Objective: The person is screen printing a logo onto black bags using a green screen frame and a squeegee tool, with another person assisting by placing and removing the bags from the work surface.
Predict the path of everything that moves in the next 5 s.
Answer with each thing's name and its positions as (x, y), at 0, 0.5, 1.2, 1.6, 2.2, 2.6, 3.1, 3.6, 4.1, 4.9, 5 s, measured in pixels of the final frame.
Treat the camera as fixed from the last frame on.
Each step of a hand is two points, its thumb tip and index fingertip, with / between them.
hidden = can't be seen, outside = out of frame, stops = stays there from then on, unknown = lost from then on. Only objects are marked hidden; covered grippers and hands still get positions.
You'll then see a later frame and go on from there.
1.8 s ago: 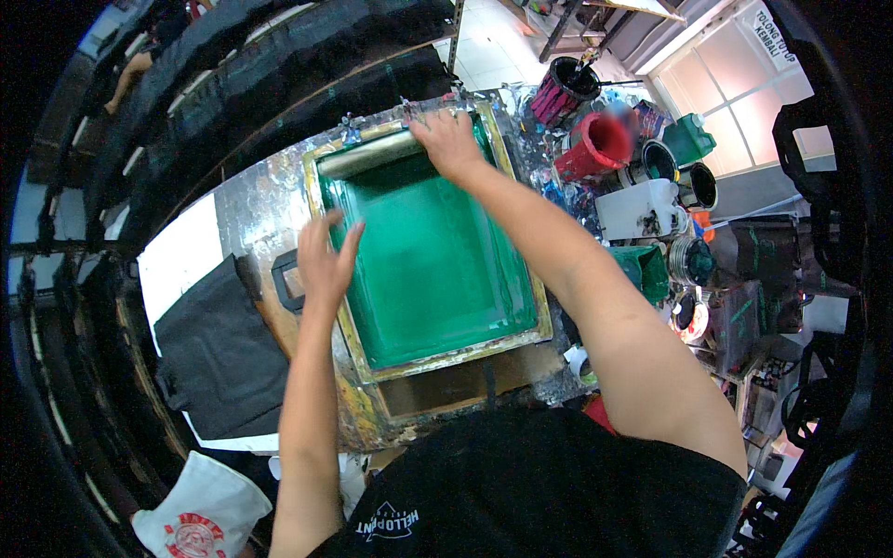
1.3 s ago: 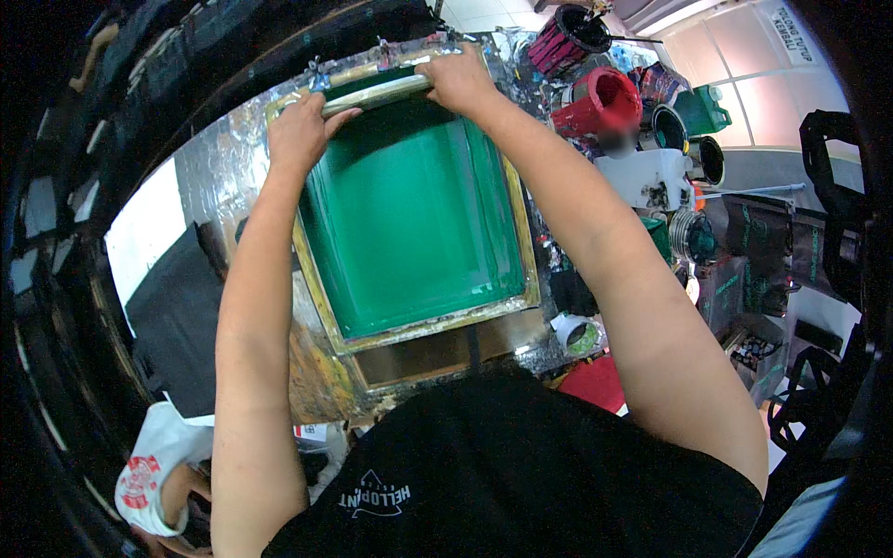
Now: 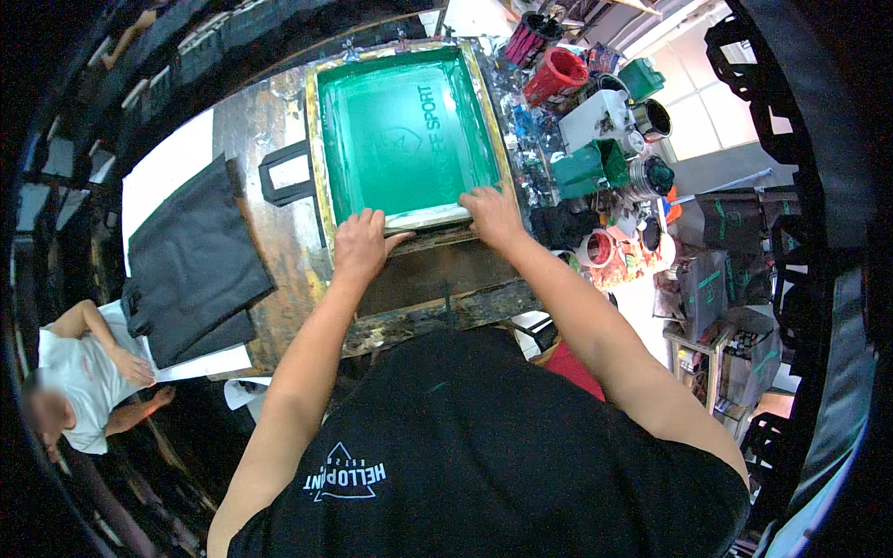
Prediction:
wooden squeegee: (423, 218) (406, 216) (420, 210) (406, 147) outside outside (349, 8) (386, 7) (376, 3) (379, 4) (384, 2)
green screen printing frame: (407, 139) (407, 139) (407, 139) (401, 109) (407, 47) (410, 48) (385, 52) (416, 50) stops
black tote bag: (286, 174) (286, 174) (286, 174) (286, 174) (403, 150) (351, 157) (197, 287) (137, 496) stops
left hand: (406, 235)/(376, 226) (405, 232)/(378, 215) (364, 261)/(329, 234) (334, 210)/(298, 187) (349, 230)/(319, 219) (253, 187)/(251, 183) (153, 343)/(148, 354) (382, 280)/(373, 274) (256, 273)/(228, 264) (230, 253)/(226, 245) (241, 244)/(238, 238)
right hand: (473, 220)/(464, 202) (439, 225)/(431, 203) (443, 218)/(429, 199) (421, 162)/(435, 128) outside outside (391, 4)/outside outside outside outside outside

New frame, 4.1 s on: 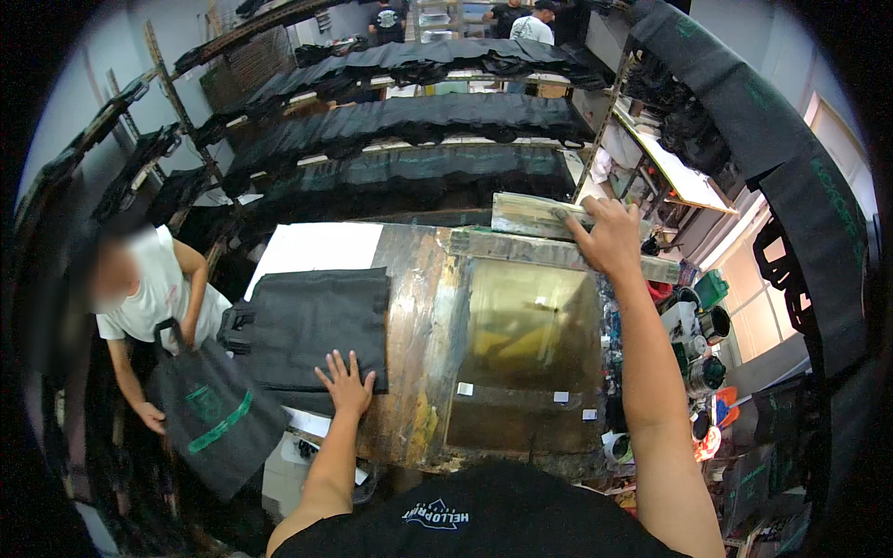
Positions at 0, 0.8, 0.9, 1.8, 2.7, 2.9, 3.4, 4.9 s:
wooden squeegee: (555, 219) (556, 219) (559, 219) (556, 204) (545, 307) (532, 354) (533, 335) (519, 255)
green screen printing frame: (558, 252) (555, 253) (558, 252) (547, 238) (540, 288) (532, 318) (529, 320) (523, 335)
black tote bag: (314, 328) (319, 328) (331, 324) (523, 325) (431, 310) stops
left hand: (370, 373)/(348, 352) (361, 345)/(357, 337) (375, 344)/(370, 338) (542, 421)/(537, 376) (413, 324)/(458, 320) (425, 370)/(456, 371) (428, 375)/(455, 382) (425, 380)/(445, 395)
right hand: (567, 219)/(587, 210) (569, 219)/(588, 211) (570, 218)/(589, 211) (560, 188)/(588, 197) (566, 319)/(572, 287) (555, 367)/(550, 339) (558, 351)/(558, 323) (535, 265)/(528, 241)

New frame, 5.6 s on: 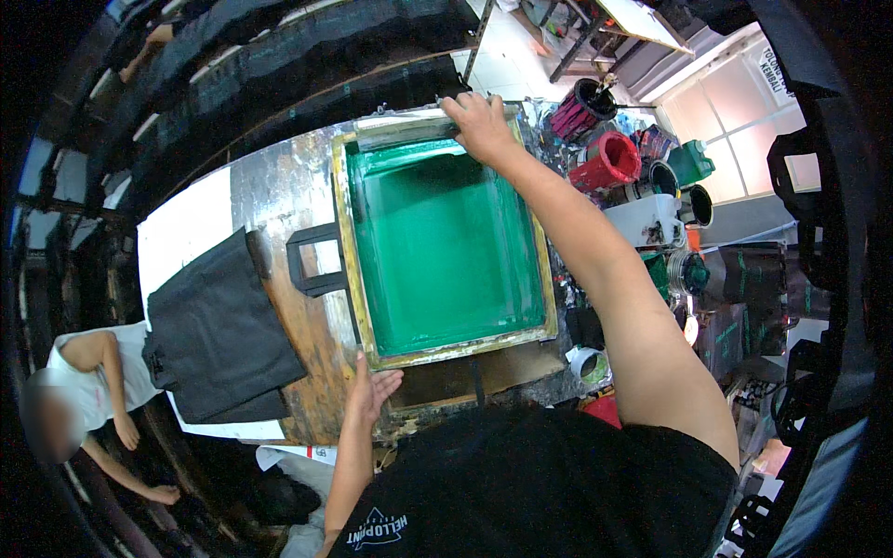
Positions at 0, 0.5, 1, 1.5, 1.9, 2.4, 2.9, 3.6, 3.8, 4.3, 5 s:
wooden squeegee: (421, 131) (421, 144) (425, 199) (467, 275) (472, 296) (459, 298) (446, 295) (440, 287) (442, 285) (435, 292) (462, 216)
green screen printing frame: (444, 244) (439, 243) (412, 238) (417, 225) (417, 217) (419, 221) (424, 225) (423, 220) (425, 217) (417, 220) (435, 242)
left hand: (358, 351)/(384, 366) (361, 355)/(382, 369) (339, 342)/(361, 361) (328, 312)/(344, 330) (325, 308)/(335, 320) (327, 305)/(340, 321) (332, 309)/(345, 323) (329, 312)/(341, 323) (334, 309)/(342, 320) (330, 319)/(348, 334) (359, 346)/(373, 363)
right hand: (459, 132)/(444, 105) (450, 134)/(435, 123) (437, 198)/(428, 184) (468, 276)/(467, 273) (472, 295)/(471, 297) (461, 295)/(460, 295) (445, 293)/(445, 291) (436, 286)/(437, 283) (443, 282)/(444, 281) (444, 285)/(441, 283) (487, 235)/(485, 218)

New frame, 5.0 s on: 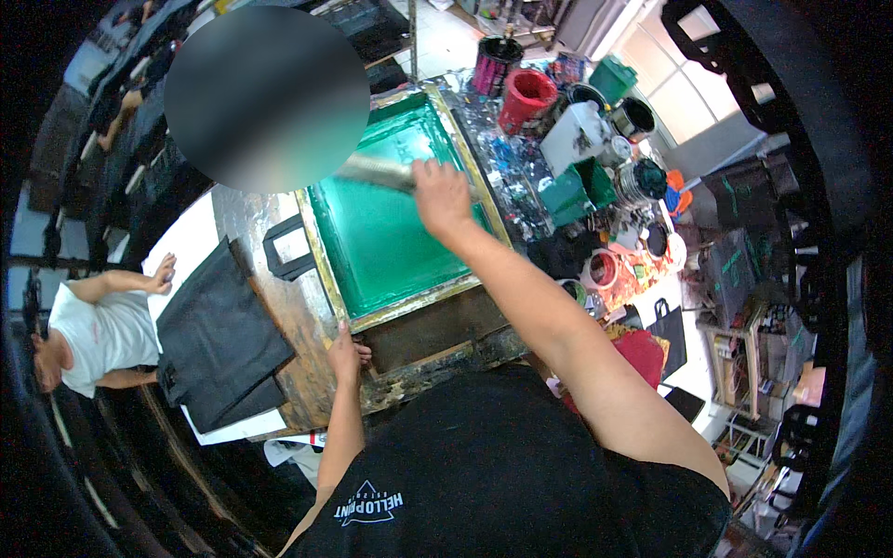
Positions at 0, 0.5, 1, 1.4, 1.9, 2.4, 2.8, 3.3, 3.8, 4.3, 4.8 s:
wooden squeegee: (398, 176) (443, 129) (395, 136) (355, 133) (361, 127) (381, 170) (407, 251) (417, 276) (417, 291) (382, 231) (322, 118)
green screen printing frame: (395, 216) (397, 208) (402, 208) (392, 204) (392, 204) (392, 204) (392, 204) (392, 204) (396, 204) (377, 193) (361, 152)
black tote bag: (289, 248) (289, 248) (289, 248) (289, 248) (289, 248) (289, 248) (289, 248) (289, 248) (289, 248) (289, 248) (398, 214)
left hand: (341, 322)/(360, 340) (348, 325)/(367, 343) (352, 324)/(370, 346) (321, 227)/(312, 234) (346, 139)/(321, 143) (362, 185)/(335, 187) (393, 270)/(365, 270) (400, 305)/(366, 280) (372, 332)/(338, 314) (328, 293)/(288, 274) (354, 292)/(331, 294)
right hand: (425, 187)/(419, 174) (453, 155)/(460, 141) (428, 146)/(421, 136) (384, 126)/(364, 118) (400, 120)/(389, 105) (418, 155)/(410, 148) (450, 234)/(443, 228) (459, 268)/(446, 252) (460, 291)/(444, 274) (424, 229)/(422, 190) (351, 100)/(377, 59)

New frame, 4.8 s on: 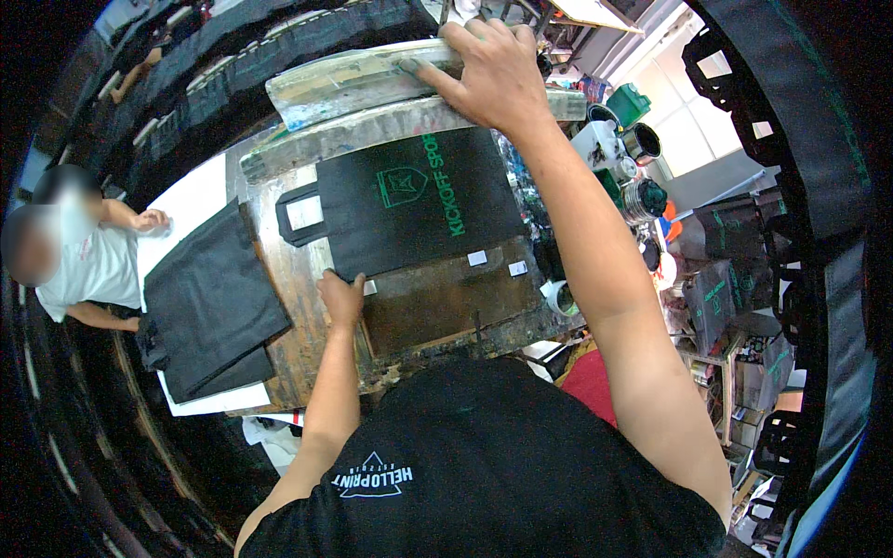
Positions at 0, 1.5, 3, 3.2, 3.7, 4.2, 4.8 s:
wooden squeegee: (388, 81) (391, 123) (452, 263) stops
green screen printing frame: (405, 126) (407, 144) (417, 194) (416, 185) (425, 187) stops
black tote bag: (412, 199) (227, 402) (227, 402) (227, 402) hidden hidden hidden
roll of tape: (561, 299) hidden (489, 281) stops
left hand: (357, 270)/(333, 270) (311, 228)/(345, 201) (351, 251)/(383, 245) (346, 245)/(382, 242) (453, 323)/(438, 298) (463, 348)/(458, 319) (433, 354)/(429, 309)
right hand: (420, 70)/(449, 41) (431, 122)/(453, 84) (483, 303)/(481, 288) (491, 332)/(502, 312) (485, 447)/(492, 442) (484, 424)/(488, 423) (467, 392)/(474, 389)

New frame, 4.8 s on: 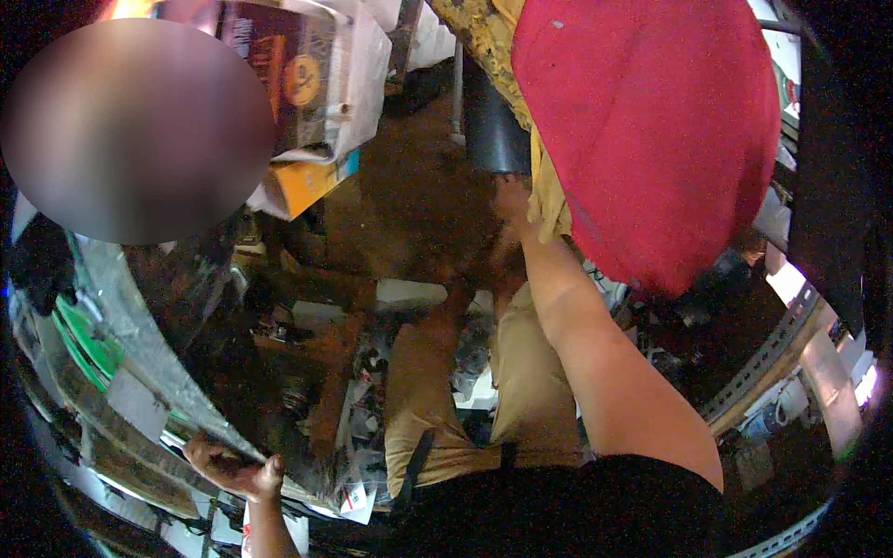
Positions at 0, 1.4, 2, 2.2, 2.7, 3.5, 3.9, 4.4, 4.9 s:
small black device: hidden (575, 252) (768, 389) (783, 370) (788, 378) (788, 378) hidden hidden hidden
left hand: (275, 455)/(207, 442) (256, 406)/(208, 410) (271, 404)/(222, 409) (269, 402)/(221, 401) (360, 484)/(354, 475) (352, 463)/(349, 455) (392, 468)/(388, 458) (424, 468)/(418, 456) (440, 477)/(431, 462)
right hand: (508, 206)/(513, 190) (553, 286)/(556, 267) (713, 378)/(739, 367) (742, 351)/(763, 342) (635, 405)/(641, 390) (533, 359)/(532, 333) (576, 339)/(568, 313) (642, 350)/(628, 327) (698, 373)/(678, 354)

